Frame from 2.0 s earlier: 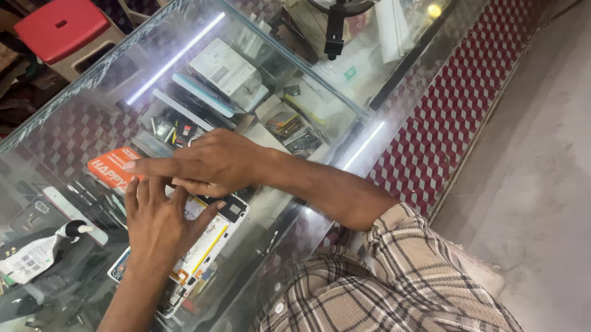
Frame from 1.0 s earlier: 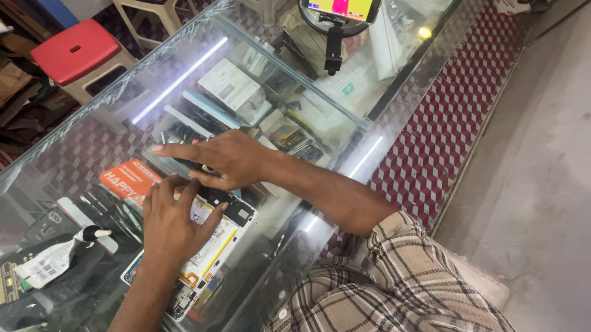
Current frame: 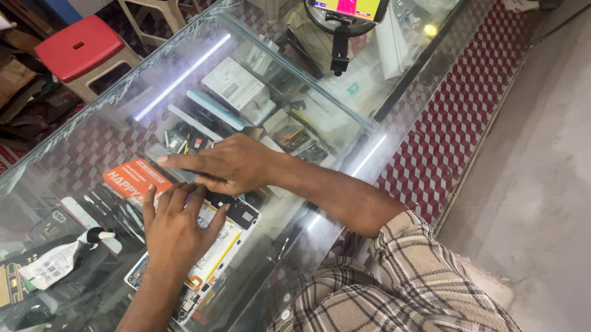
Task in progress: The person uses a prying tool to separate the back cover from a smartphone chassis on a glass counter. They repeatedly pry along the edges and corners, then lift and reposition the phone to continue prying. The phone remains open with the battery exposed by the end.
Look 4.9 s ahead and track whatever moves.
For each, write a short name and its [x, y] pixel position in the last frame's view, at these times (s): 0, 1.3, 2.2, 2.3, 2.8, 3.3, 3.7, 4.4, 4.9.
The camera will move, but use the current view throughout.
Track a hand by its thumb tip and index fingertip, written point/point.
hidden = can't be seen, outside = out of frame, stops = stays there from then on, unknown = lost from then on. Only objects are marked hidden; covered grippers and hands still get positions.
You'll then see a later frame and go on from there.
opened white smartphone with exposed battery: [199, 250] [202, 236] [207, 236] [209, 237] [216, 233] [209, 240] [200, 246] [197, 251] [196, 249]
blue-handled screwdriver tool: hidden [189, 154] [208, 147] [208, 149] [222, 132] [213, 144] [206, 155] [195, 165] [193, 164]
left hand: [224, 208]/[202, 190] [230, 198]/[202, 172] [239, 196]/[211, 170] [240, 197]/[212, 170] [248, 196]/[214, 166] [245, 201]/[209, 171] [233, 207]/[207, 182] [230, 211]/[202, 181] [227, 211]/[200, 183]
right hand: [198, 182]/[165, 158] [192, 171]/[162, 136] [211, 163]/[186, 129] [211, 165]/[185, 128] [225, 152]/[213, 104] [215, 163]/[198, 120] [204, 175]/[196, 129] [194, 181]/[181, 147] [190, 179]/[177, 148]

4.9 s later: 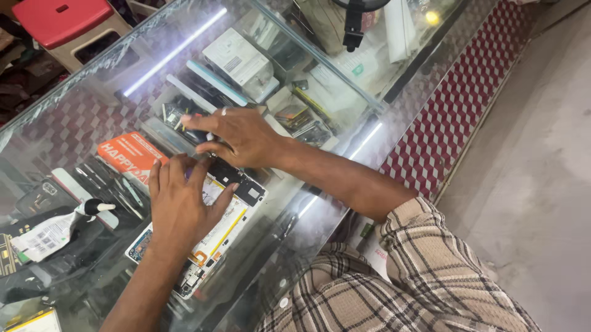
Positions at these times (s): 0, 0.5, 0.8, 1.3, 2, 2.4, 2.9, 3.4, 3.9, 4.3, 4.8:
opened white smartphone with exposed battery: [201, 225] [200, 226] [200, 226] [200, 226] [202, 225] [202, 224] [205, 221] [205, 223] [200, 225] [208, 218] [214, 213]
blue-handled screwdriver tool: [200, 137] [199, 137] [199, 140] [196, 138] [213, 115] [212, 119] [217, 116] [216, 117] [205, 121] [217, 106] [219, 114]
left hand: [233, 188]/[205, 159] [233, 187]/[206, 156] [234, 187]/[205, 157] [233, 188]/[205, 159] [236, 186]/[209, 155] [237, 187]/[213, 155] [243, 184]/[215, 146] [241, 185]/[215, 154] [241, 188]/[210, 149] [243, 182]/[218, 150] [248, 179]/[219, 148]
right hand: [196, 154]/[186, 119] [198, 153]/[184, 119] [198, 154]/[185, 121] [197, 155]/[187, 122] [207, 130]/[211, 87] [210, 134]/[200, 91] [216, 133]/[205, 90] [216, 133]/[205, 90] [212, 142]/[196, 95] [214, 126]/[204, 77] [214, 130]/[204, 80]

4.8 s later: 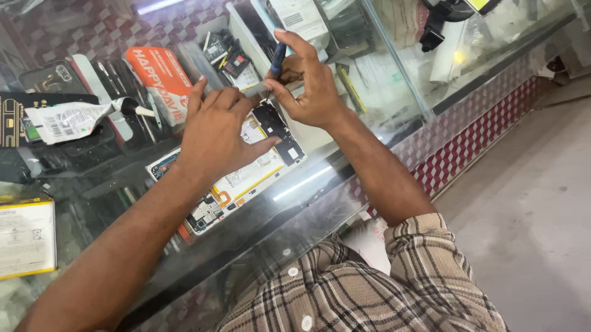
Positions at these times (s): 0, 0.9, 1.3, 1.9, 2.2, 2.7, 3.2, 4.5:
opened white smartphone with exposed battery: [228, 165] [220, 169] [216, 171] [216, 171] [215, 171] [214, 171] [225, 165] [179, 203]
blue-handled screwdriver tool: [276, 66] [265, 69] [253, 82] [256, 84] [252, 84] [252, 83] [265, 64] hidden
left hand: [274, 143]/[255, 101] [266, 145]/[252, 104] [260, 143]/[245, 102] [261, 144]/[244, 104] [259, 144]/[244, 106] [259, 144]/[244, 107] [281, 138]/[263, 97] [229, 253]/[229, 202]
right hand: [262, 81]/[279, 25] [246, 90]/[264, 27] [241, 102]/[253, 55] [238, 98]/[253, 54] [239, 104]/[251, 59] [236, 100]/[244, 61] [240, 73]/[248, 33] [257, 182]/[310, 148]

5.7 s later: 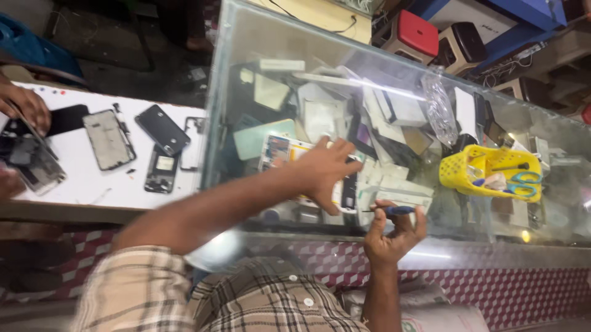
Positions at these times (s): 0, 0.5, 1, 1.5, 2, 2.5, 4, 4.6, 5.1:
opened white smartphone with exposed battery: [309, 173] [311, 177] [305, 180] [294, 185] [300, 193] [304, 196] [293, 197] [300, 192] [300, 189]
blue-handled screwdriver tool: [393, 210] [397, 211] [397, 211] [404, 197] [399, 207] [405, 210] [364, 226] [357, 219] [357, 219]
left hand: [335, 216]/[359, 166] [338, 222]/[354, 169] [335, 217]/[343, 164] [336, 218]/[348, 163] [316, 162]/[333, 144] [316, 196]/[335, 160] [312, 207]/[328, 167] [323, 212]/[335, 167] [319, 222]/[335, 167]
right hand: [380, 196]/[431, 189] [387, 190]/[446, 189] [383, 191]/[444, 188] [388, 178]/[445, 166] [384, 198]/[428, 192] [396, 197]/[444, 197] [352, 228]/[369, 200] [347, 219]/[360, 192] [345, 217]/[358, 190]

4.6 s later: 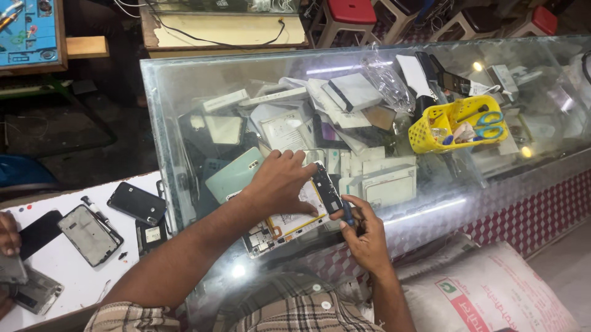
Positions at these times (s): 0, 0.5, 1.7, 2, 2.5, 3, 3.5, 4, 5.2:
opened white smartphone with exposed battery: [286, 208] [285, 205] [300, 193] [300, 192] [299, 187] [279, 214] [282, 209] [276, 210] [264, 218]
blue-handled screwdriver tool: [347, 214] [346, 214] [347, 201] [346, 201] [348, 201] [354, 219] [360, 211] [275, 202] [274, 207]
left hand: [314, 219]/[309, 172] [314, 231]/[310, 172] [321, 210]/[322, 165] [321, 209]/[323, 164] [320, 201]/[320, 159] [253, 270]/[260, 193] [245, 267]/[227, 195] [249, 270]/[222, 184] [218, 272]/[213, 210]
right hand: [338, 217]/[340, 188] [335, 216]/[337, 186] [333, 200]/[337, 170] [331, 199]/[335, 169] [331, 197]/[333, 172] [342, 221]/[345, 196] [346, 210]/[346, 207] [267, 209]/[263, 198] [264, 218]/[267, 206]

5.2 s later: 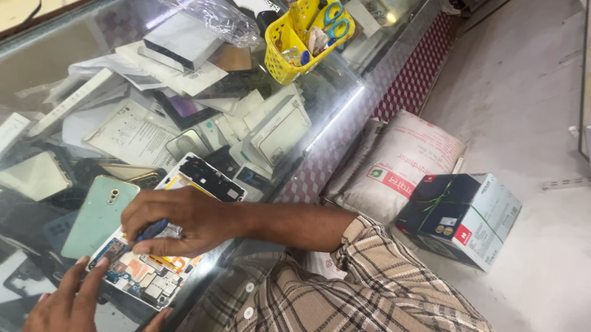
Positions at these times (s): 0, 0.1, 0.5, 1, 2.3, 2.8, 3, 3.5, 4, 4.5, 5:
opened white smartphone with exposed battery: [168, 231] [175, 233] [195, 236] [196, 228] stops
blue-handled screwdriver tool: [148, 233] [150, 225] [147, 238] [136, 247] [116, 277] [121, 266] [138, 213] [139, 221] [127, 247] [141, 232] [137, 232]
left hand: [152, 315]/[94, 265] [152, 316]/[94, 261] [176, 313]/[119, 263] [184, 309]/[130, 290] [187, 305]/[139, 292] [186, 306]/[136, 296] [186, 307]/[136, 302] [188, 310]/[138, 306] [188, 309]/[138, 304] [189, 308]/[138, 305] [189, 308]/[139, 294]
right hand: [144, 253]/[137, 239] [144, 248]/[137, 228] [149, 253]/[141, 223] [135, 256]/[120, 228] [129, 280]/[82, 273] [128, 271]/[95, 243] [133, 229]/[118, 187] [136, 235]/[114, 199] [139, 255]/[98, 237] [151, 247]/[118, 221] [139, 237]/[112, 210]

